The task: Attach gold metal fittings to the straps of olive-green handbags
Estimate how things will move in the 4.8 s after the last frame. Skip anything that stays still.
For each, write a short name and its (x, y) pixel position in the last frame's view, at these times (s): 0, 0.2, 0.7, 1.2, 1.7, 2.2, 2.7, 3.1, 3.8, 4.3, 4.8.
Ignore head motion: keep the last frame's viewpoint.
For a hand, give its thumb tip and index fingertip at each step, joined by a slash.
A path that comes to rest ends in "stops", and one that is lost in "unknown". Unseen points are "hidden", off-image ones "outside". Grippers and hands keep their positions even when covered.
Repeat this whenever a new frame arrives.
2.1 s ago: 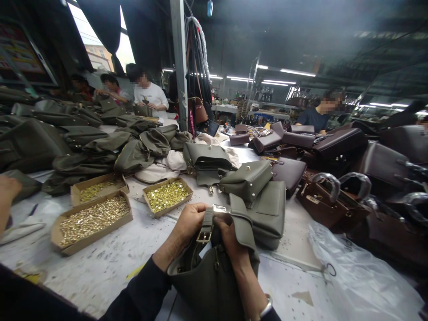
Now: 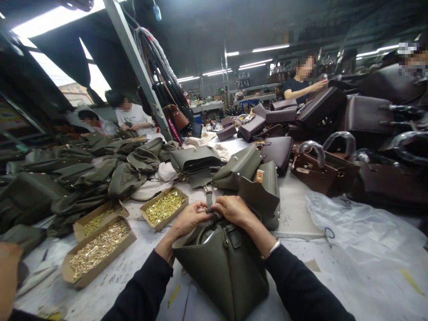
left hand: (214, 216)/(211, 209) (217, 216)/(212, 209) (219, 214)/(212, 206) (218, 215)/(207, 205) (210, 217)/(207, 208) (203, 215)/(202, 207) (200, 214)/(198, 208) (203, 217)/(199, 211) (205, 218)/(201, 212) (202, 217)/(200, 212) (201, 219)/(200, 207)
right hand: (213, 205)/(216, 209) (212, 204)/(216, 209) (220, 216)/(215, 207) (218, 210)/(218, 212) (210, 210)/(218, 213) (204, 208)/(211, 211) (206, 210)/(204, 211) (209, 215)/(211, 219) (211, 215)/(214, 221) (210, 214)/(207, 209) (209, 217)/(204, 211)

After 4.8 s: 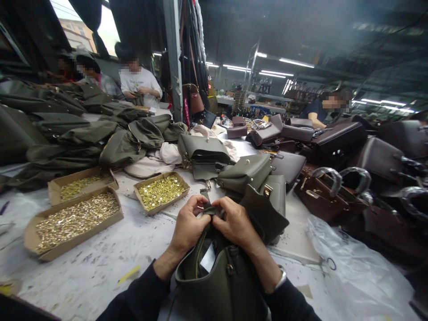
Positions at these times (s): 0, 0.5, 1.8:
left hand: (208, 216)/(209, 204) (214, 217)/(214, 207) (213, 216)/(214, 216)
right hand: (216, 217)/(212, 209) (219, 216)/(218, 211) (214, 220)/(219, 213)

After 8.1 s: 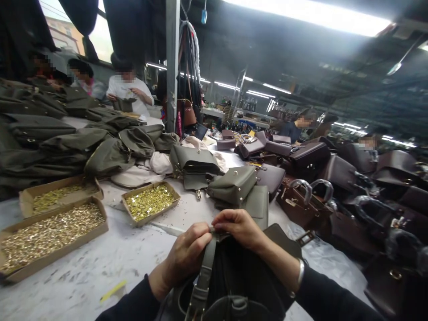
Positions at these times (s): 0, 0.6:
olive-green handbag with buckled strap: (231, 284) (235, 293)
small gold metal rivet: (213, 226) (215, 236)
left hand: (205, 244)/(214, 240) (212, 251)/(220, 251)
right hand: (213, 228)/(213, 228) (216, 237)/(214, 238)

